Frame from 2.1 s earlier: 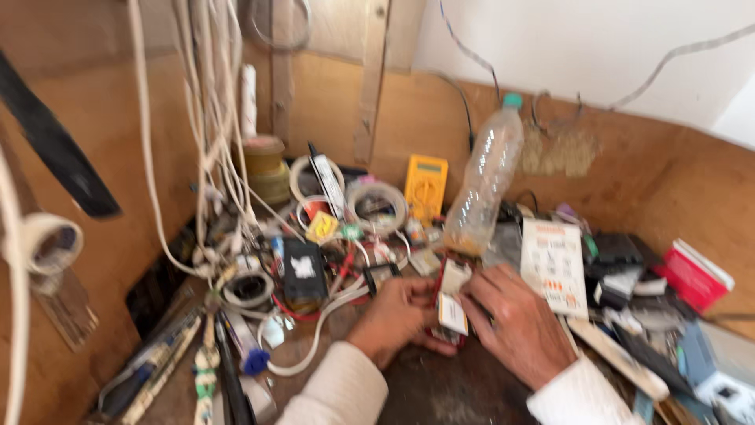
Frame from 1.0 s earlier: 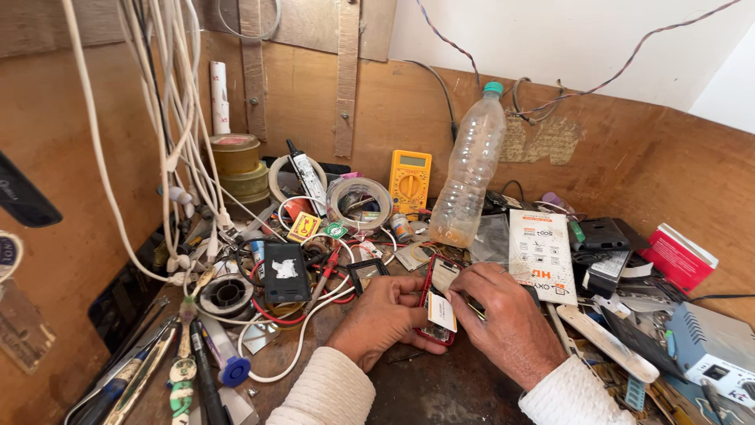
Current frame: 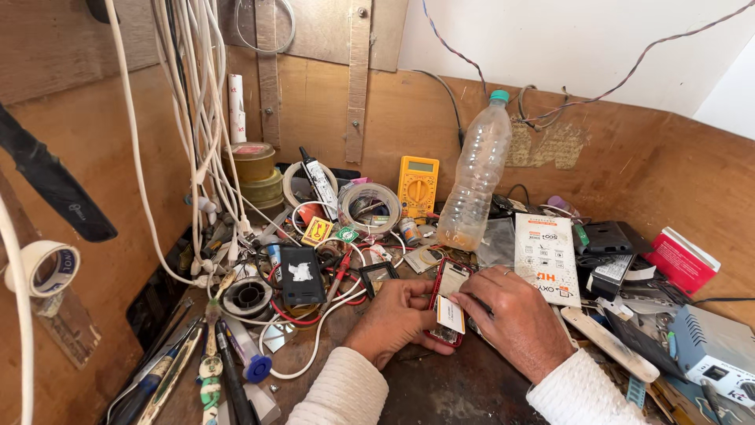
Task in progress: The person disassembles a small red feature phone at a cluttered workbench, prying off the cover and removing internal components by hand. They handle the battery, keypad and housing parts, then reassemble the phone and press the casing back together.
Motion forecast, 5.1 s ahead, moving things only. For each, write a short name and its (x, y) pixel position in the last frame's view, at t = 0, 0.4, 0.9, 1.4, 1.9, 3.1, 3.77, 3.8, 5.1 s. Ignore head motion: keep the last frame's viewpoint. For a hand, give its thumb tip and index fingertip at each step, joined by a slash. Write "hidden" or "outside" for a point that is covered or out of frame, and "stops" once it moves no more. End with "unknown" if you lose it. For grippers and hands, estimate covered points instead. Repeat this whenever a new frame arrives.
right hand: (457, 300)/(469, 296) (461, 298)/(475, 296) (455, 296)/(468, 290) (451, 297)/(463, 290) (455, 297)/(460, 285) (457, 292)/(460, 268) (469, 293)/(461, 279) (470, 293)/(462, 278) (473, 276)/(479, 267)

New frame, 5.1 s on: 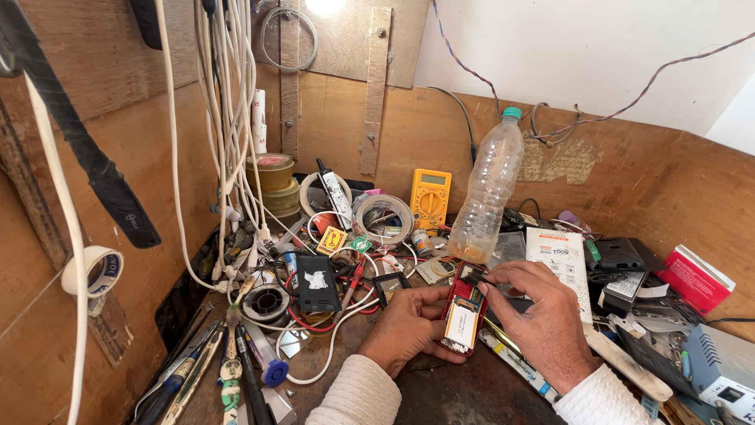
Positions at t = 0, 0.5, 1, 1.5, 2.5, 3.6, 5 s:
red feature phone: (464, 311) (462, 311) (460, 307) (454, 302) (438, 281) (444, 283) (429, 283)
metal tweezers: (172, 365) (172, 365) (172, 365) (172, 365) (172, 365) (172, 365) (148, 349)
left hand: (460, 326)/(466, 292) (460, 327)/(464, 293) (457, 319)/(463, 293) (453, 311)/(454, 292) (437, 297)/(436, 274) (442, 293)/(436, 267) (427, 293)/(424, 270)
right hand: (485, 290)/(491, 282) (481, 296)/(485, 281) (470, 308)/(472, 300) (461, 331)/(466, 289) (524, 278)/(539, 262) (496, 355)/(513, 351) (193, 343)/(178, 340)

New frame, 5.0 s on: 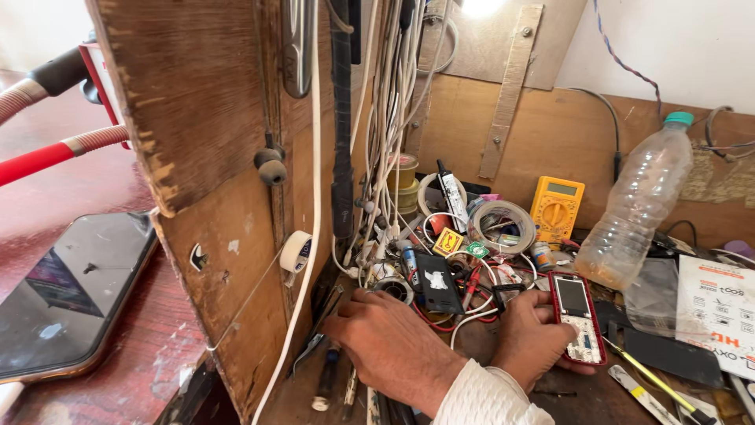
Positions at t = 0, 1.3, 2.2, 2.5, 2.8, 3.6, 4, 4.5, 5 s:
red feature phone: (576, 319) (585, 324) (598, 310) (602, 309) (605, 316) (602, 327) (602, 326) (597, 321) (610, 336)
metal tweezers: (314, 341) hidden (654, 355) (649, 357) (653, 363) (657, 375) (650, 373) (652, 362) (663, 334)
left hand: (575, 330)/(568, 301) (584, 335)/(580, 306) (600, 323)/(591, 297) (604, 323)/(593, 291) (605, 329)/(599, 295) (600, 342)/(595, 303) (603, 340)/(601, 315) (597, 332)/(589, 304) (611, 352)/(587, 291)
right hand: (353, 345)/(340, 339) (346, 344)/(349, 327) (660, 352)/(641, 352) (651, 353)/(646, 358) (654, 364)/(655, 362) (659, 378)/(651, 368) (647, 374)/(641, 380) (653, 361)/(640, 374) (664, 333)/(647, 338)

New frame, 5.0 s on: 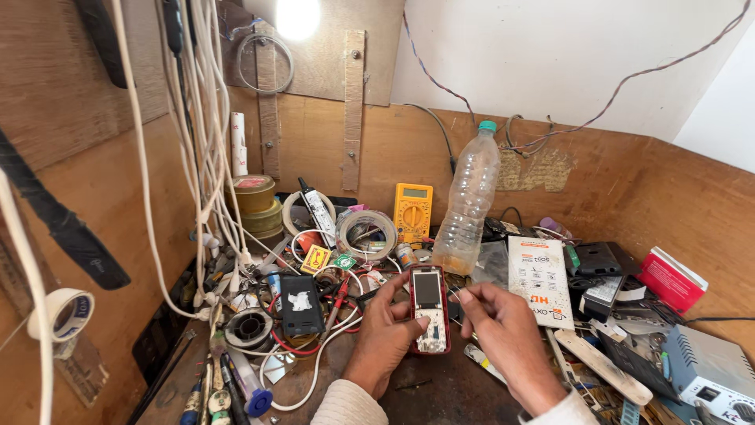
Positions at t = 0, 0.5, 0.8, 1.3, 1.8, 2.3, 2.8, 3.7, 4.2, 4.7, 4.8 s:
red feature phone: (428, 309) (432, 317) (432, 316) (433, 317) (433, 318) (434, 319) (432, 320) (419, 313) (446, 323) (430, 297) (418, 296)
metal tweezers: (466, 299) (465, 298) (463, 299) (461, 300) (462, 304) (468, 309) (470, 312) (475, 351) (507, 360) (482, 361) (473, 359)
left hand: (427, 323)/(412, 275) (432, 331)/(416, 275) (433, 330)/(416, 274) (433, 330)/(420, 276) (430, 330)/(419, 278) (430, 330)/(419, 277) (429, 329)/(420, 279) (421, 321)/(416, 289) (437, 334)/(432, 293) (418, 302)/(412, 278) (411, 299)/(409, 279)
right hand: (462, 297)/(455, 304) (462, 296)/(458, 304) (461, 294)/(457, 302) (458, 296)/(457, 304) (459, 295)/(456, 306) (464, 296)/(463, 310) (468, 293)/(462, 304) (470, 323)/(461, 342) (499, 304)/(488, 331) (466, 322)/(457, 327) (454, 324)/(445, 333)

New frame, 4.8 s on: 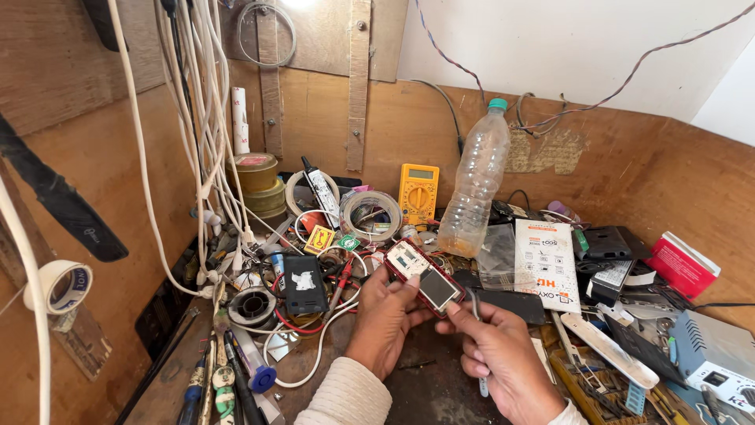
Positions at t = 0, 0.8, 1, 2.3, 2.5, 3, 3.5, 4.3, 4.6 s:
metal tweezers: (479, 340) (479, 318) (475, 318) (461, 313) (466, 316) stops
left hand: (417, 279)/(414, 259) (412, 275)/(423, 267) (411, 275)/(423, 269) (401, 274)/(412, 269) (404, 275)/(415, 270) stops
right hand: (460, 305)/(451, 314) (474, 309)/(468, 327) (472, 309)/(467, 329) (458, 306)/(462, 328) (460, 309)/(467, 330) (466, 314)/(471, 340) (469, 314)/(470, 339) (469, 309)/(468, 336) (463, 311)/(464, 337)

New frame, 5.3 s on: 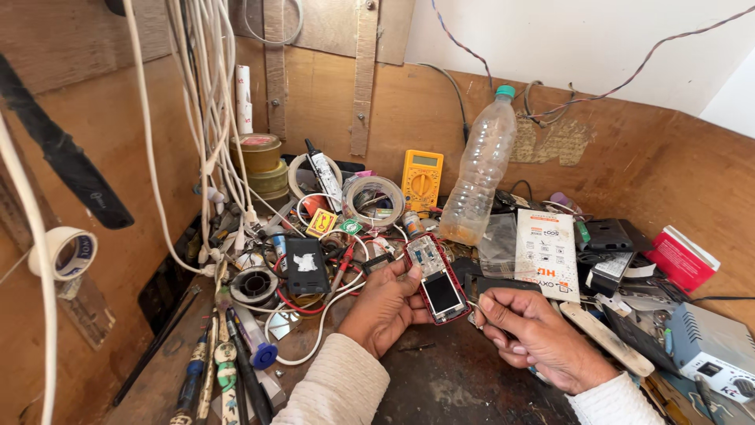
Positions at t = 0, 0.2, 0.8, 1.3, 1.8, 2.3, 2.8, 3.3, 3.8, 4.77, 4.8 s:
red feature phone: (435, 277) (433, 277) (430, 263) (450, 269) (449, 293) (418, 293) (418, 295) (412, 285) (411, 287) (416, 281) (416, 281)
metal tweezers: (483, 311) (483, 311) (508, 338) (503, 331) (513, 328) (484, 319) (467, 305) (454, 291) (447, 290) (464, 300) (464, 300)
left hand: (420, 264)/(432, 262) (416, 264)/(429, 264) (417, 256)/(426, 255) (442, 270)/(443, 264) (474, 328)/(450, 251) (434, 311)/(427, 267) (432, 307)/(419, 268) (432, 288)/(407, 255) (430, 293)/(408, 258) (444, 289)/(424, 263) (444, 288)/(425, 264)
right hand: (486, 303)/(481, 327) (484, 299)/(478, 323) (494, 278)/(474, 309) (493, 288)/(486, 304) (492, 291)/(492, 312) (479, 291)/(463, 298) (467, 298)/(466, 313) (451, 282)/(450, 296) (446, 286)/(446, 297) (460, 282)/(455, 294) (461, 282)/(455, 293)

